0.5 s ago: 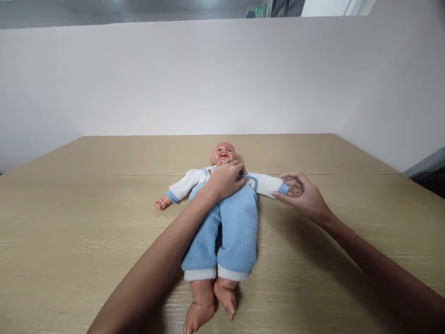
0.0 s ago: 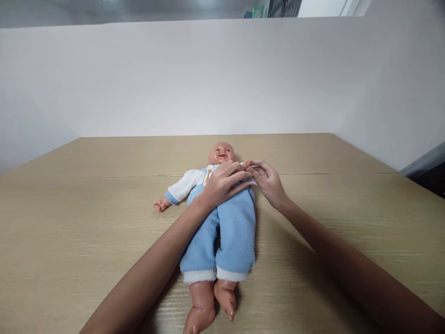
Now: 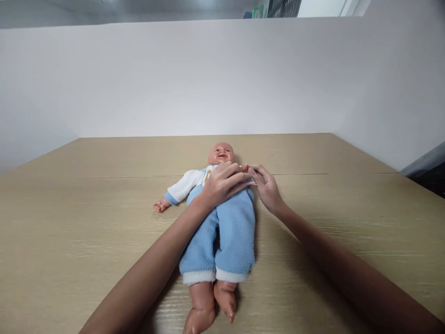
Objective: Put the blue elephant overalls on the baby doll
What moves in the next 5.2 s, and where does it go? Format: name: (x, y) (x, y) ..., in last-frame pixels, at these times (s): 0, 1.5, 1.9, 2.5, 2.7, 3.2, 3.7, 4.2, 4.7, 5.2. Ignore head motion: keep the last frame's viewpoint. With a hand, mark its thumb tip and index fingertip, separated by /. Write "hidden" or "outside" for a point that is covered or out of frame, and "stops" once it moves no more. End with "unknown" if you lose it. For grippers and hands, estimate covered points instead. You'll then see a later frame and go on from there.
left hand: (251, 185)/(251, 179) (236, 163)/(231, 164) (233, 162)/(228, 162) (237, 167)/(233, 165) (238, 167)/(232, 165) (223, 169)/(221, 165) (194, 189)/(197, 191) (195, 185)/(195, 192) (242, 180)/(243, 176) (261, 185)/(263, 173)

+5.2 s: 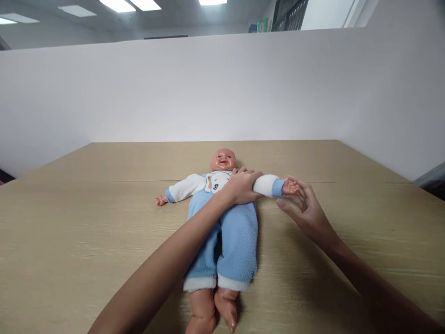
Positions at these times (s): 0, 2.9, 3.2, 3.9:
baby doll in white shirt: (224, 208) hidden (203, 201) (225, 207)
blue elephant overalls: (223, 225) hidden (202, 215) (224, 223)
right hand: (278, 201)/(288, 179) (245, 209)/(250, 202) (251, 204)/(253, 201) (282, 182)/(260, 184)

